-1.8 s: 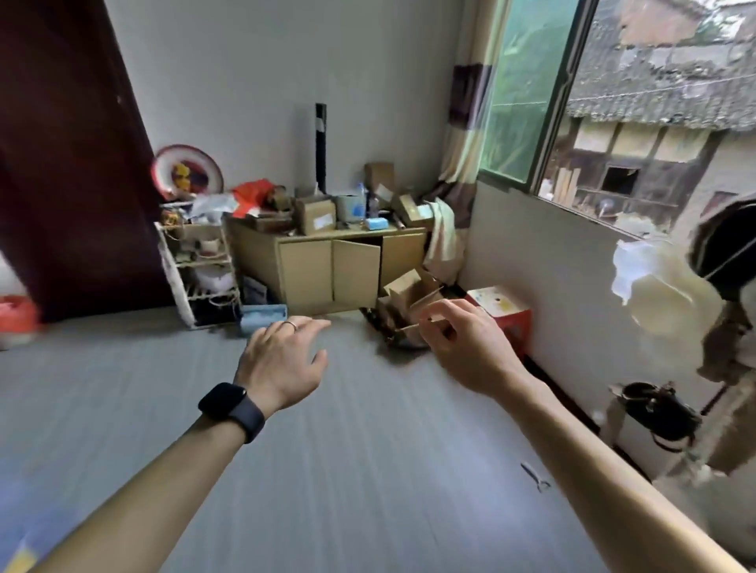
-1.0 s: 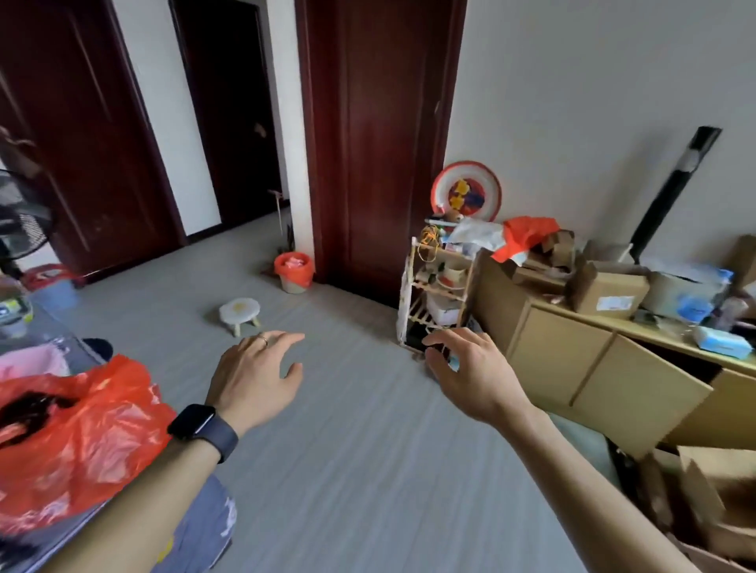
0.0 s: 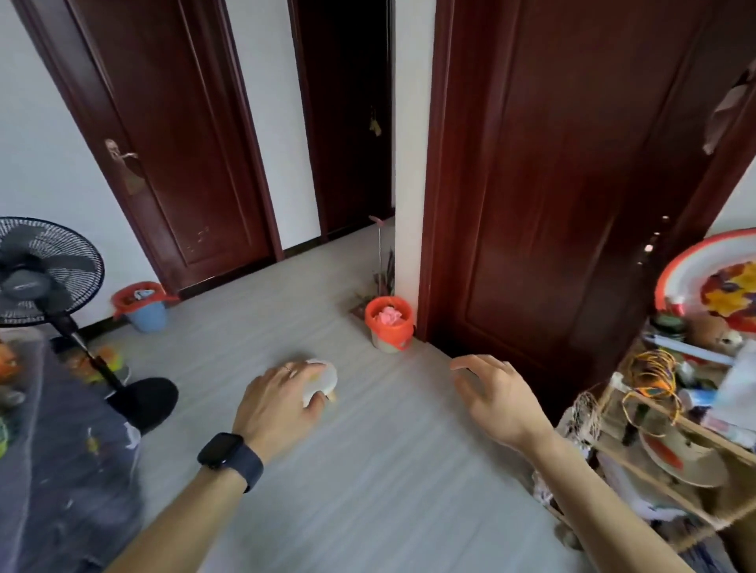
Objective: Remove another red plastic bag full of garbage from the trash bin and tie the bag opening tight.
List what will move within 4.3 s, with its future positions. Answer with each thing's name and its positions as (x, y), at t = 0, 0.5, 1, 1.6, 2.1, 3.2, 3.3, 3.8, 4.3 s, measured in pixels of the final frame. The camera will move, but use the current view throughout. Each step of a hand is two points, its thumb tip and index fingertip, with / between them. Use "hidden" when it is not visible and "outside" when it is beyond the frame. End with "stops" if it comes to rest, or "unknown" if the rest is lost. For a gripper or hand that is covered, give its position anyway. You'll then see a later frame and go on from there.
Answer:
left hand: (319, 396)/(326, 373) (324, 279)/(327, 271) (349, 230)/(351, 228) (360, 212)/(363, 212) (366, 258)/(368, 263) (381, 302)/(379, 304) (380, 301)/(379, 305) (380, 287)/(376, 288) (367, 299)/(366, 298)
right hand: (459, 380)/(451, 374) (406, 266)/(403, 266) (403, 227)/(399, 228) (401, 222)/(399, 225) (392, 263)/(393, 266) (408, 327)/(406, 334) (406, 327)/(404, 335) (410, 314)/(408, 318) (403, 319)/(405, 336)

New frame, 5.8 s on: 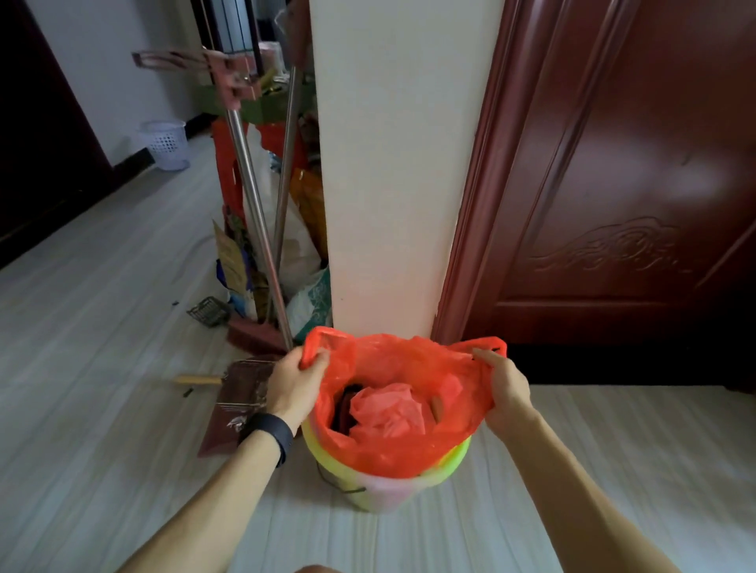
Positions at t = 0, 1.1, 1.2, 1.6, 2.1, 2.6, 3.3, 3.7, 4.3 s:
red plastic garbage bag: (397, 404) (391, 414) (389, 414) (395, 382) (490, 313) (716, 475) (640, 550) (596, 523) (585, 541)
left hand: (326, 351)/(327, 363) (328, 418)/(319, 397) (330, 438)/(313, 400) (327, 438)/(311, 400) (402, 319)/(410, 283) (721, 324)/(733, 326) (724, 495)/(693, 495) (701, 453)/(696, 471) (586, 455)/(570, 458)
right hand: (470, 354)/(470, 357) (397, 362)/(400, 369) (402, 368)/(410, 375) (445, 217)/(438, 227) (655, 56)/(656, 109) outside (747, 426)/(745, 445) (635, 478)/(623, 460) (658, 493)/(645, 506)

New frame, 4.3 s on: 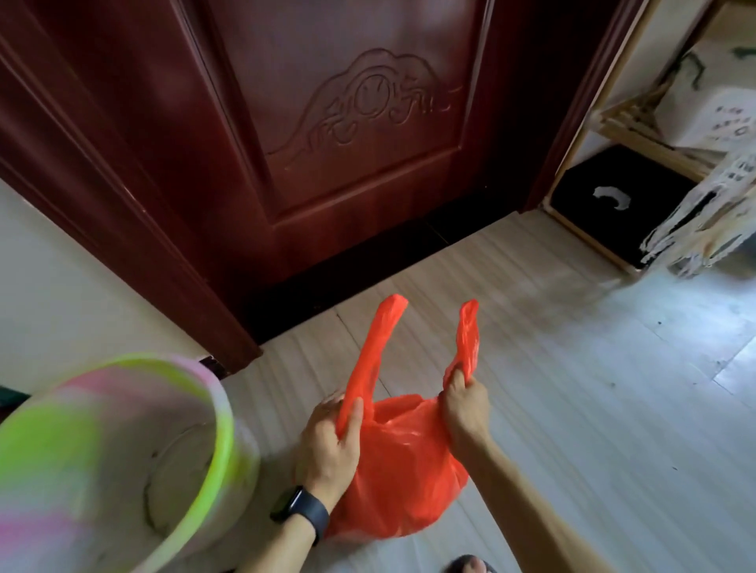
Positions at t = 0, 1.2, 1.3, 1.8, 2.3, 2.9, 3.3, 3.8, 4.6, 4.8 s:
red plastic garbage bag: (398, 467) (395, 465) (399, 463) (403, 464) (400, 467) (407, 463) (417, 460) (417, 466) (407, 428) (406, 429)
left hand: (358, 394)/(360, 392) (373, 384)/(382, 414) (389, 389)/(396, 401) (403, 423)/(403, 425) (399, 407)/(385, 415) (417, 370)/(417, 371) (415, 368)/(386, 339) (403, 383)/(355, 358) (342, 415)/(310, 424) (348, 417)/(333, 436)
right hand: (457, 369)/(446, 393) (414, 378)/(393, 411) (411, 385)/(395, 410) (416, 369)/(414, 402) (412, 427)/(420, 417) (427, 398)/(427, 387) (425, 382)/(412, 384) (435, 394)/(414, 413) (476, 431)/(465, 431) (441, 421)/(435, 431)

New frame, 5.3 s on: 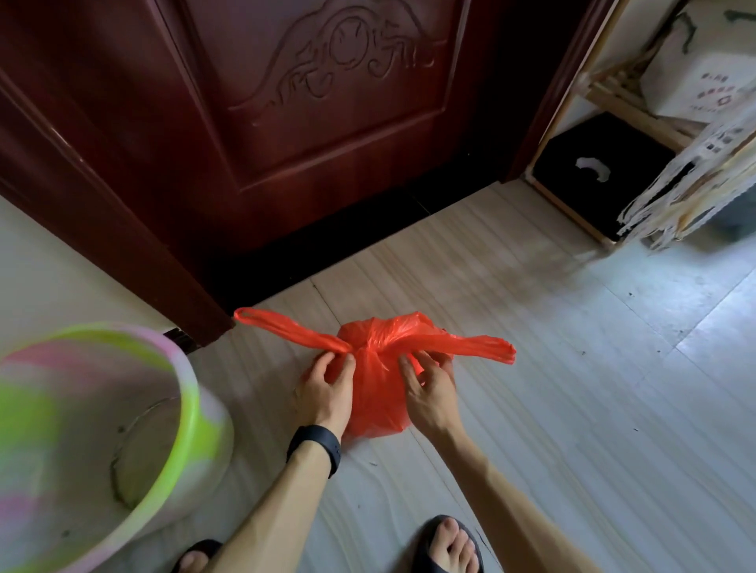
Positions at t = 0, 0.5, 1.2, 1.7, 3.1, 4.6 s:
red plastic garbage bag: (380, 373) (377, 381) (391, 415) (378, 419) (379, 428) (351, 403)
left hand: (351, 353)/(340, 350) (354, 344)/(354, 347) (378, 384)/(384, 378) (402, 386)/(399, 376) (376, 369)/(373, 373) (385, 425)/(370, 385)
right hand: (403, 356)/(400, 351) (399, 345)/(394, 354) (398, 347)/(390, 371) (410, 358)/(396, 367) (406, 368)/(402, 379) (410, 352)/(408, 365)

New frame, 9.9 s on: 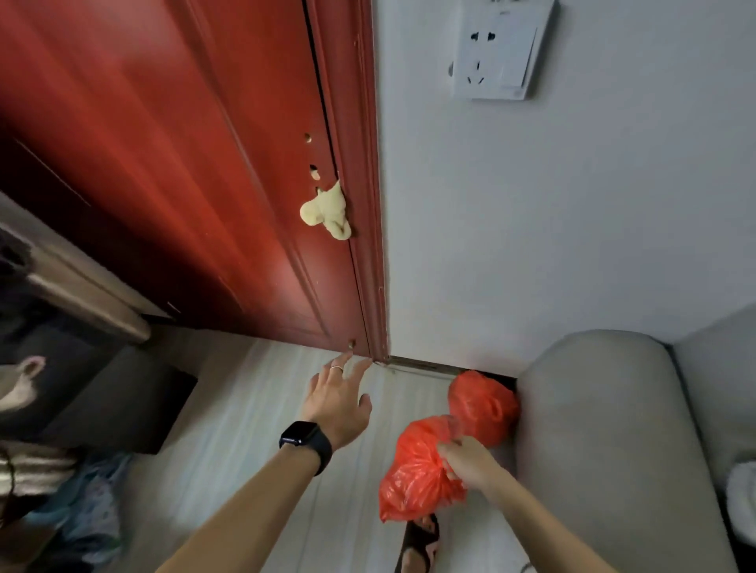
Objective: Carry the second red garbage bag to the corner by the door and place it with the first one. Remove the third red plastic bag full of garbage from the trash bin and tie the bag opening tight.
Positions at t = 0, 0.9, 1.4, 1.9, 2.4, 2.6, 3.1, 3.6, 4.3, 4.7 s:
red plastic garbage bag: (419, 469) (396, 380) (405, 385) (401, 396) (401, 396) hidden hidden hidden hidden hidden
left hand: (364, 393)/(368, 356) (378, 312)/(384, 284) (379, 315)/(385, 286) (376, 325)/(384, 300) (219, 260)/(232, 238) outside unknown
right hand: (438, 450)/(443, 457) (421, 363)/(422, 370) (421, 382)/(424, 389) (427, 339)/(421, 337) (299, 216)/(290, 214) (141, 218)/(123, 210) unknown

